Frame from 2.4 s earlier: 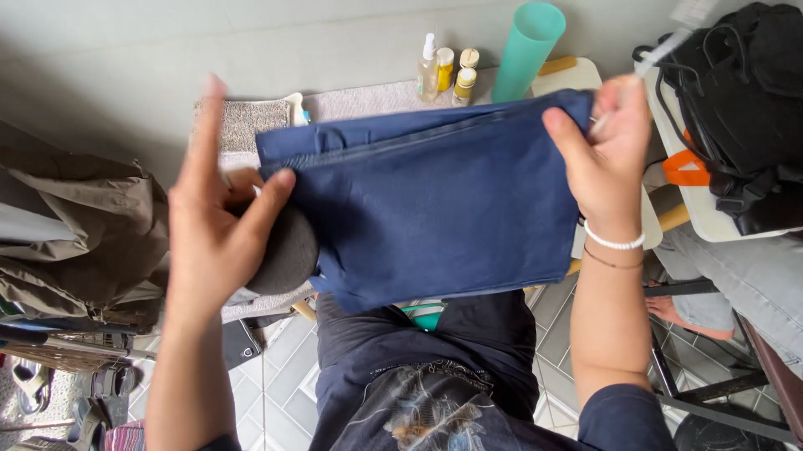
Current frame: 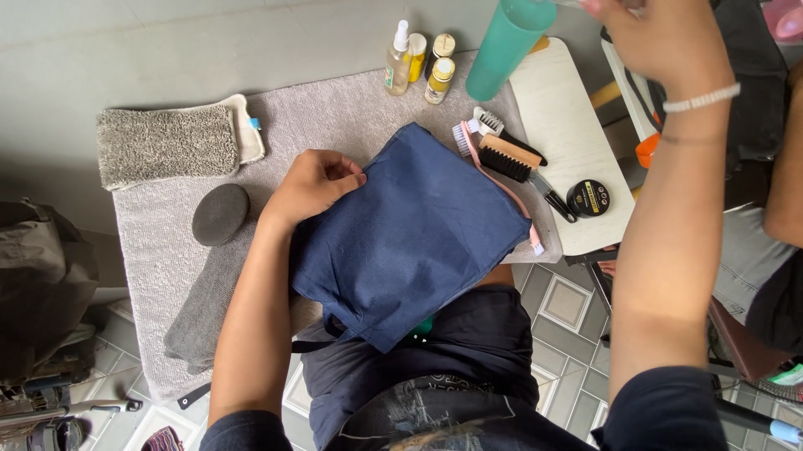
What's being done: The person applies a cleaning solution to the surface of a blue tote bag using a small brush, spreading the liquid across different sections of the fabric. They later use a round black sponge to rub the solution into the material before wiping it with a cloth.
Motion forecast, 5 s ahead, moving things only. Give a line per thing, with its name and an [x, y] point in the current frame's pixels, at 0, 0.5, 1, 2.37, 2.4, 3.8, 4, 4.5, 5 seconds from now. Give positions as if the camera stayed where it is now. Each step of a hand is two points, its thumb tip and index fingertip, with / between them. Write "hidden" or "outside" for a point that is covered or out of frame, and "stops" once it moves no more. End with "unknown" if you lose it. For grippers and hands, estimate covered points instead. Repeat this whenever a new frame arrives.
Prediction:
blue tote bag: [404, 238] [384, 242] [383, 245] [382, 244] [383, 244] [383, 249] [383, 247] [381, 233] [392, 229]
small clear toothbrush: hidden [420, 156] [401, 166] [420, 184] [414, 187] [407, 168] [419, 165] [469, 167] [463, 161]
left hand: [362, 180]/[361, 179] [351, 183]/[353, 167] [352, 183]/[357, 168] [351, 181]/[357, 165] [351, 181]/[357, 165] [343, 187]/[353, 167] [342, 188]/[354, 168] [346, 186]/[353, 160] [416, 127]/[407, 133]

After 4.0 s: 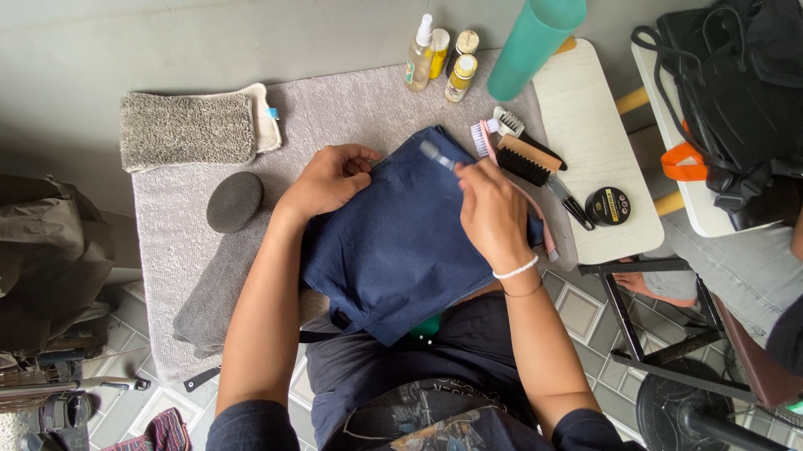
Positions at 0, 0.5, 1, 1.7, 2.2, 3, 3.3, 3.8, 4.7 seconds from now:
blue tote bag: [404, 242] [403, 228] [414, 224] stops
small clear toothbrush: [447, 162] [498, 166] [492, 160] [493, 160] [494, 155] [489, 162] [496, 166] [500, 174] [484, 174]
left hand: [367, 181]/[379, 162] [372, 179]/[380, 153] [445, 123]/[435, 129] [438, 147]/[443, 124] [443, 115]/[442, 111] [424, 127]/[418, 124] [419, 127]/[415, 129] [420, 128]/[414, 134] [410, 124]/[410, 131]
right hand: [468, 180]/[459, 172] [498, 191]/[499, 175] [497, 185]/[500, 167] [498, 183]/[501, 166] [498, 182]/[501, 166] [496, 185]/[496, 169] [505, 191]/[504, 178] [506, 197]/[506, 184] [495, 195]/[493, 184]

